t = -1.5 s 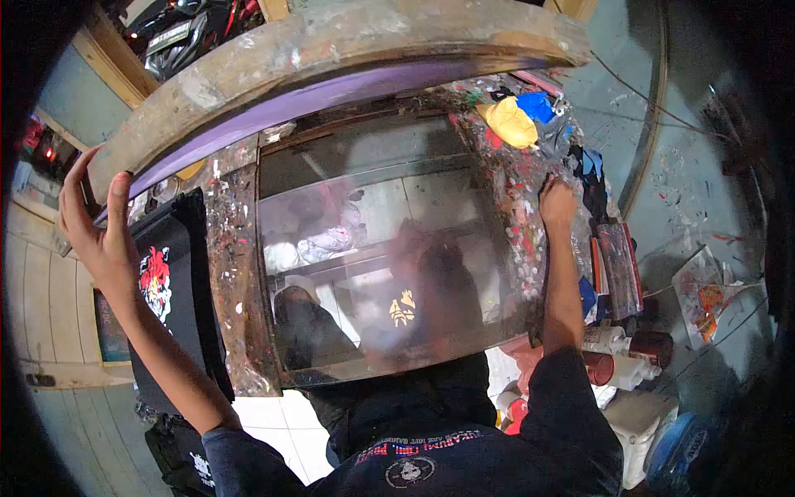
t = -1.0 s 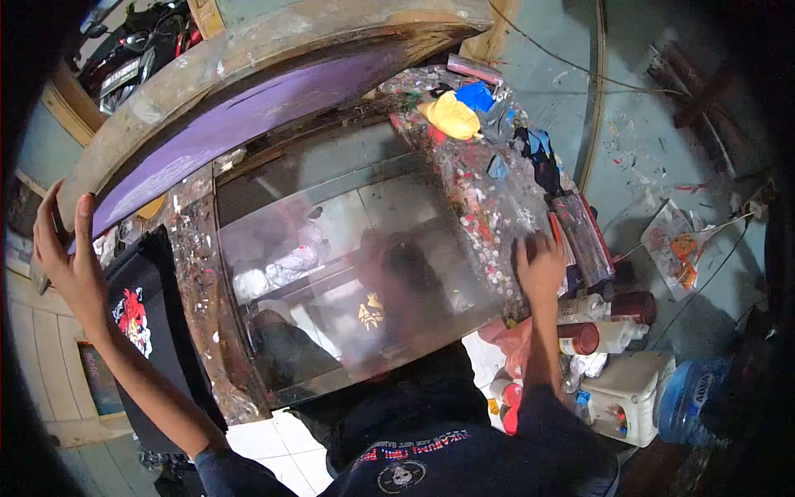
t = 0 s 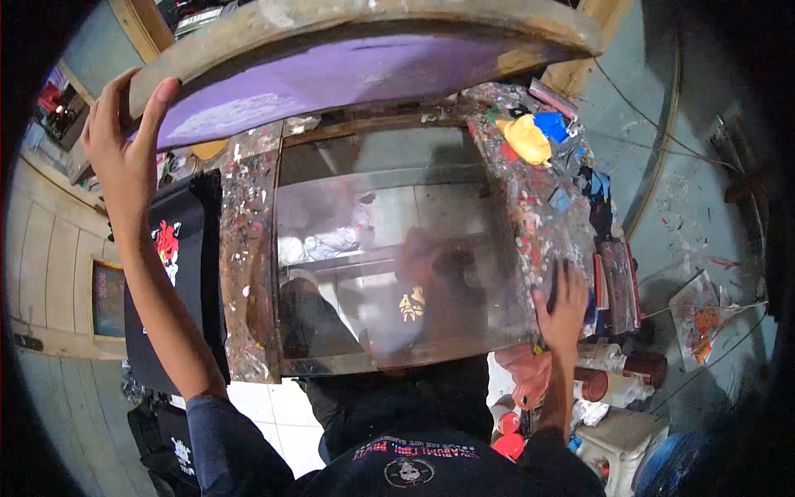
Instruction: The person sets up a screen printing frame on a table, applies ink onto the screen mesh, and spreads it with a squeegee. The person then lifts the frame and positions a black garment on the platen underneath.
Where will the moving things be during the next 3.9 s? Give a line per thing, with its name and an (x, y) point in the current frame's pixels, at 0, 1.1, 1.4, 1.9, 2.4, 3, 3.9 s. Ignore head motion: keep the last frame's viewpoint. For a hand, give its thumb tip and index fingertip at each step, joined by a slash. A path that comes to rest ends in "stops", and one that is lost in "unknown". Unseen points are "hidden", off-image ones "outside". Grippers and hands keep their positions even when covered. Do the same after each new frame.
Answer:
wooden screen printing frame with purple mesh: (342, 68) (343, 229) (347, 229) (348, 228) (321, 171) (342, 139) (347, 230)
left hand: (166, 87)/(140, 78) (322, 340)/(284, 336) (317, 342)/(286, 335) (319, 341)/(288, 335) (241, 270)/(178, 235) (211, 211)/(162, 186) (322, 339)/(288, 335)
right hand: (543, 295)/(570, 271) (508, 267)/(524, 237) (508, 264)/(521, 232) unknown

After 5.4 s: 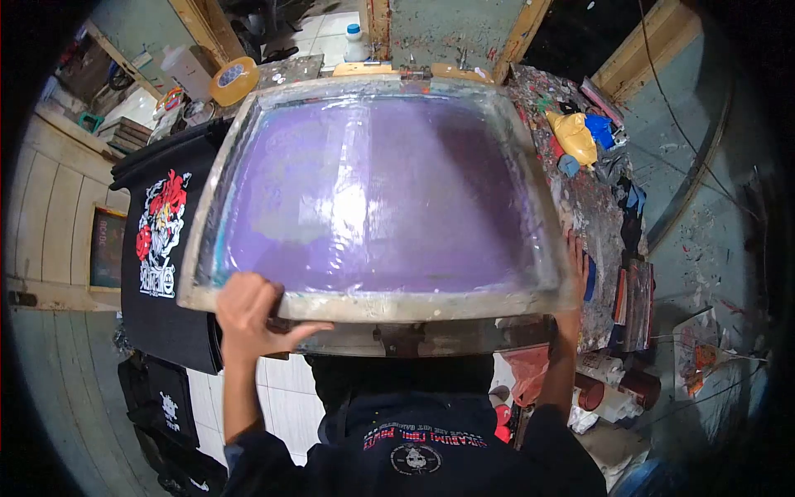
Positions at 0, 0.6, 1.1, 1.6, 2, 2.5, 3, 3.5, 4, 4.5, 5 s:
wooden screen printing frame with purple mesh: (375, 196) (382, 159) (393, 157) (393, 174) (381, 205) (385, 201) stops
left hand: (326, 322)/(278, 299) (281, 271)/(202, 217) (263, 235)/(197, 193) (273, 265)/(210, 221) (340, 322)/(304, 307) (335, 322)/(309, 304) (336, 320)/(308, 306) (339, 319)/(307, 306) (339, 321)/(306, 306) (341, 323)/(305, 307) (344, 322)/(304, 314)

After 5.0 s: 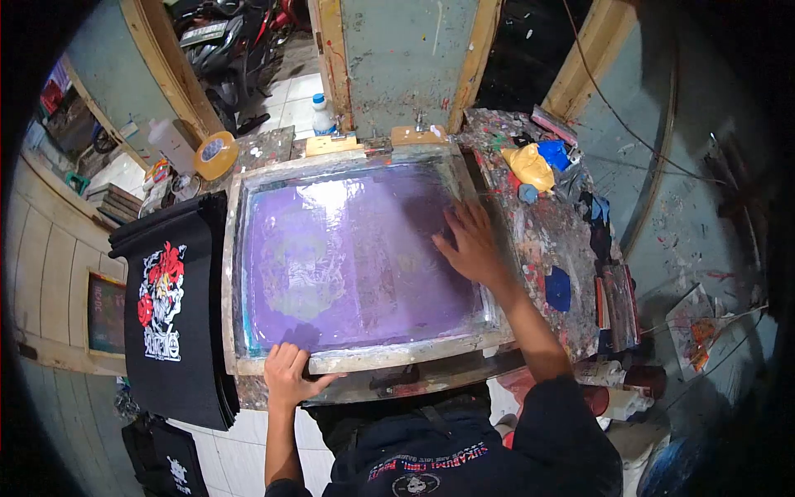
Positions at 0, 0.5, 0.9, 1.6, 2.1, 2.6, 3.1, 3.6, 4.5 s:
wooden screen printing frame with purple mesh: (360, 258) (369, 245) (361, 177) (346, 136) (355, 154) (365, 131) (372, 125) (371, 120) (372, 157)
left hand: (341, 371)/(304, 367) (306, 348)/(242, 321) (223, 220)/(183, 204) (178, 169)/(160, 148) (215, 174)/(166, 177) (193, 165)/(167, 159) (200, 163)/(169, 171) (205, 158)/(173, 171) (221, 209)/(175, 199)
right hand: (439, 236)/(451, 208) (456, 395)/(467, 374) (444, 392)/(450, 373) (441, 393)/(446, 368) (434, 394)/(444, 366) (433, 392)/(446, 366) (432, 385)/(448, 360) (431, 379)/(451, 352) (495, 295)/(518, 259)

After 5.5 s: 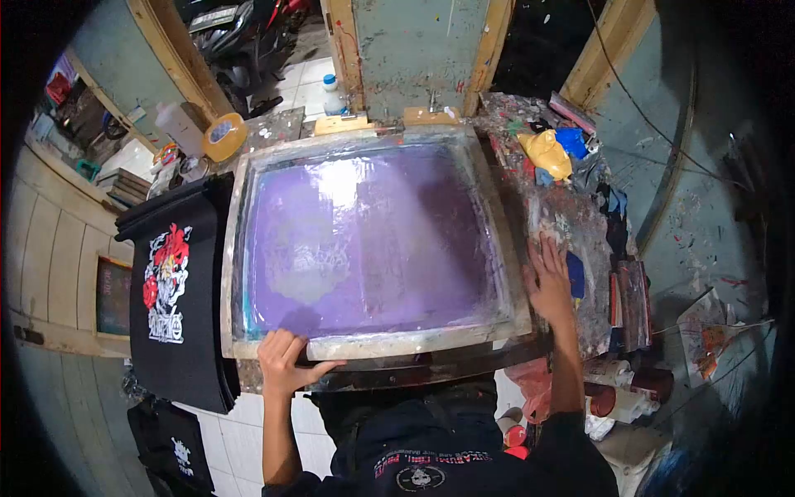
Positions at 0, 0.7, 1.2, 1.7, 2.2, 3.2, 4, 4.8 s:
squeegee with red blade: hidden hidden hidden hidden hidden hidden (91, 335) (394, 183)
left hand: (340, 359)/(304, 349) (340, 355)/(305, 347) (343, 359)/(307, 343) (339, 362)/(304, 338) (366, 352)/(331, 290) unknown
right hand: (528, 269)/(531, 241) (528, 255)/(533, 230) (437, 205)/(445, 176) (347, 233)/(343, 197) (418, 286)/(426, 242) (437, 332)/(441, 323) (442, 322)/(452, 314) (459, 305)/(465, 308)

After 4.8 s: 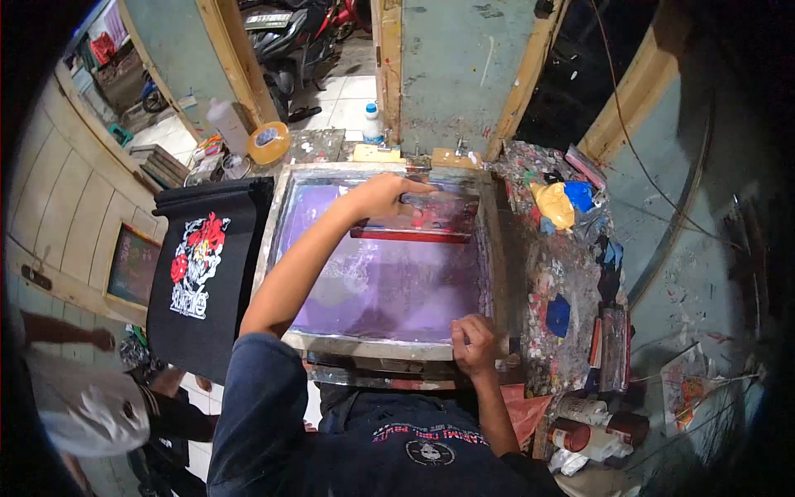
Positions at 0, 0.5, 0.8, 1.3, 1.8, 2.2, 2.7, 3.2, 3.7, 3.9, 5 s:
squeegee with red blade: (416, 217) (429, 220) (429, 222) (216, 246) (207, 283) stops
left hand: (415, 217)/(435, 187) (434, 219)/(449, 197) (430, 216)/(447, 197) (202, 240)/(195, 231) (194, 277)/(181, 276) (349, 274)/(334, 242) (391, 257)/(367, 224) (399, 207)/(391, 186) (402, 210)/(398, 187) (394, 209)/(388, 189) (387, 362)/(376, 336)
right hand: (453, 325)/(458, 329) (456, 321)/(459, 325) (456, 320)/(459, 323) (462, 247)/(482, 223) (441, 233)/(463, 216) (433, 280)/(464, 260) (433, 211)/(453, 192) (437, 204)/(458, 186) (410, 212)/(413, 194) (421, 212)/(426, 194) (404, 361)/(408, 341)

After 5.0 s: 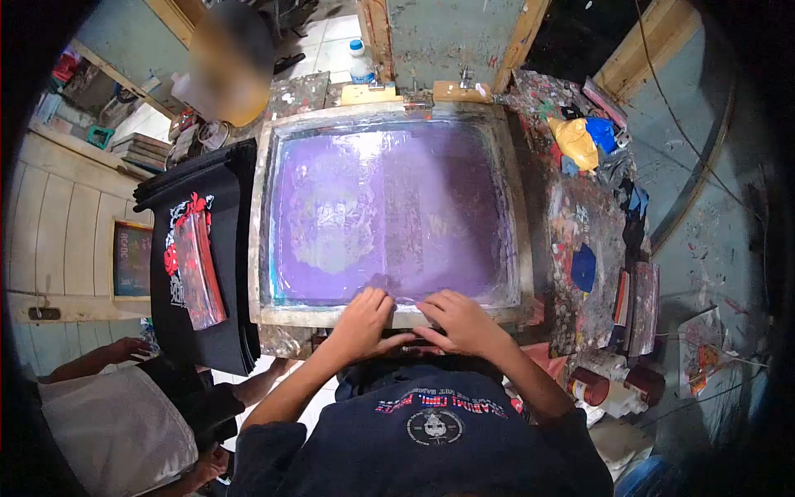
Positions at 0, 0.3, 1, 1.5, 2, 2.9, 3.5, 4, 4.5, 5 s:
wooden screen printing frame with purple mesh: (388, 217) (386, 216) (388, 214) (389, 210) (385, 209) (396, 214) (450, 140) (387, 213) stops
yellow ink bag: (574, 142) (574, 142) (574, 142) (569, 140) (589, 81) (577, 95) stops
left hand: (404, 333)/(389, 305) (404, 329)/(393, 308) (392, 331)/(375, 309) (390, 331)/(371, 309) (392, 333)/(371, 312) (373, 318)/(371, 311) (398, 191)/(285, 183) (403, 325)/(347, 308) (409, 330)/(375, 318) (406, 327)/(375, 317)
right hand: (421, 332)/(425, 309) (449, 327)/(457, 298) (515, 269)/(527, 259) (580, 132)/(586, 135) (600, 68)/(601, 72) (587, 179)/(589, 176) (528, 242)/(546, 214) (549, 239)/(563, 213) unknown

